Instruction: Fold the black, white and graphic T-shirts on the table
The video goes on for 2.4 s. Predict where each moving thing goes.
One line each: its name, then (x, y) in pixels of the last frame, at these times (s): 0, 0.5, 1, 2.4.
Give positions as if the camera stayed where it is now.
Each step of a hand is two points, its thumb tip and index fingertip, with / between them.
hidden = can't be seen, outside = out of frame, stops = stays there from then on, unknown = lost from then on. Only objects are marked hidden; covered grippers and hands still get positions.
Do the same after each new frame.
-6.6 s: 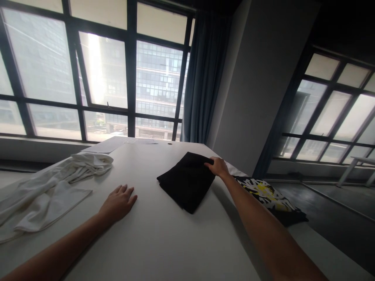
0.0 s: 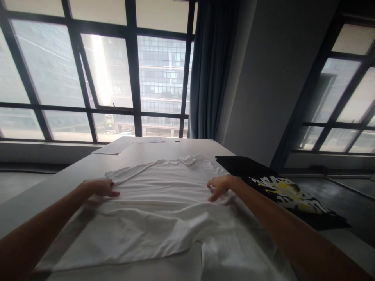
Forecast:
white T-shirt: (161, 209) (161, 207) (154, 199) (164, 196)
left hand: (119, 195)/(113, 187) (124, 180)/(122, 182) unknown
right hand: (210, 201)/(208, 188) (195, 169)/(193, 160) (187, 148)/(191, 140) (188, 170)/(193, 166)

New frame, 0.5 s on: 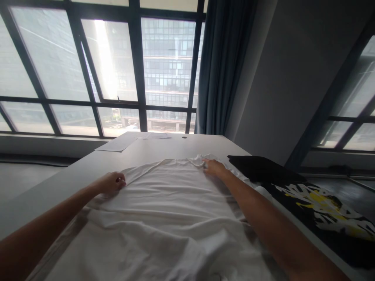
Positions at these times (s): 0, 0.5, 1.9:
white T-shirt: (167, 215) (160, 202) (170, 201)
right hand: (205, 171)/(203, 161) (197, 147)/(201, 138) (197, 172)/(202, 167)

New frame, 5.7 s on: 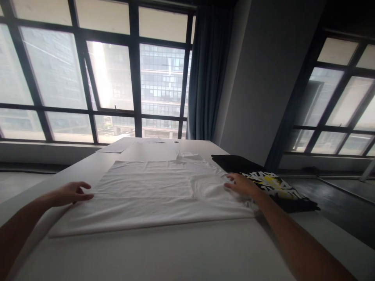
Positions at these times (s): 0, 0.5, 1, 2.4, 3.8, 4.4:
right hand: (226, 185)/(226, 179) (210, 181)/(209, 180) (211, 173)/(211, 172) (229, 185)/(230, 183) (224, 187)/(224, 183) (211, 184)/(211, 177)

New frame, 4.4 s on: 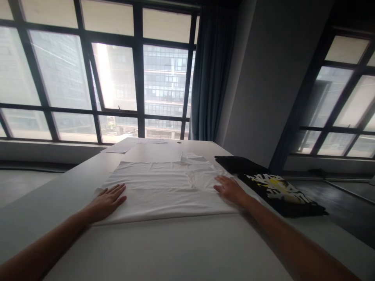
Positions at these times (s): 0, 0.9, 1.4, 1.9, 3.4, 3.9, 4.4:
white T-shirt: (165, 189) (164, 198) (161, 197) (162, 197) (158, 204) stops
left hand: (124, 194)/(126, 187) (132, 170)/(131, 171) (127, 167)/(127, 167) (123, 160)/(121, 160) (99, 189)/(99, 190) (100, 190)/(99, 191) (102, 188)/(100, 189)
right hand: (216, 186)/(215, 179) (195, 165)/(196, 162) (194, 162)/(192, 156) (209, 153)/(207, 153) (208, 176)/(212, 186) (225, 198)/(222, 188) (217, 177)/(222, 172)

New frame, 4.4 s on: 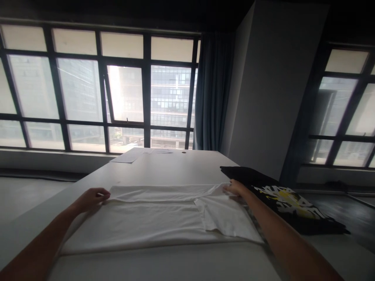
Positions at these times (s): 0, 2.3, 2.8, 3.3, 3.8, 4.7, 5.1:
white T-shirt: (165, 214) (171, 219) (174, 223) (175, 214) (174, 216) (173, 215) (164, 204)
right hand: (224, 189)/(228, 184) (283, 240)/(275, 230) (243, 226)/(240, 212) (238, 219)/(237, 207) (228, 236)/(228, 235) unknown

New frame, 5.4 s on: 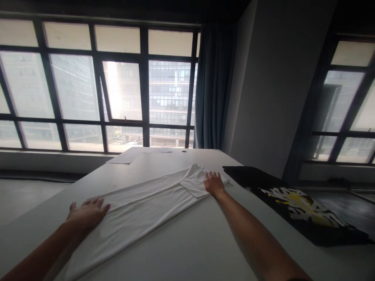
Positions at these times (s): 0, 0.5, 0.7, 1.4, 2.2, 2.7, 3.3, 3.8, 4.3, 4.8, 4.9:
white T-shirt: (149, 208) (149, 204) (158, 200) (192, 211) (197, 221) (193, 204) (194, 205) (197, 223) (194, 226) (195, 223) (194, 223)
left hand: (108, 204)/(106, 201) (113, 204)/(117, 198) (122, 205)/(124, 199) (150, 262)/(159, 260) (160, 242)/(163, 242) unknown
right hand: (203, 181)/(205, 175) (189, 181)/(196, 177) (192, 173)/(196, 169) (206, 196)/(204, 189) (239, 242)/(233, 238) (220, 205)/(220, 202) (229, 227)/(227, 221) (240, 247)/(236, 238) (220, 207)/(217, 200) (217, 203)/(215, 193) (214, 206)/(213, 196)

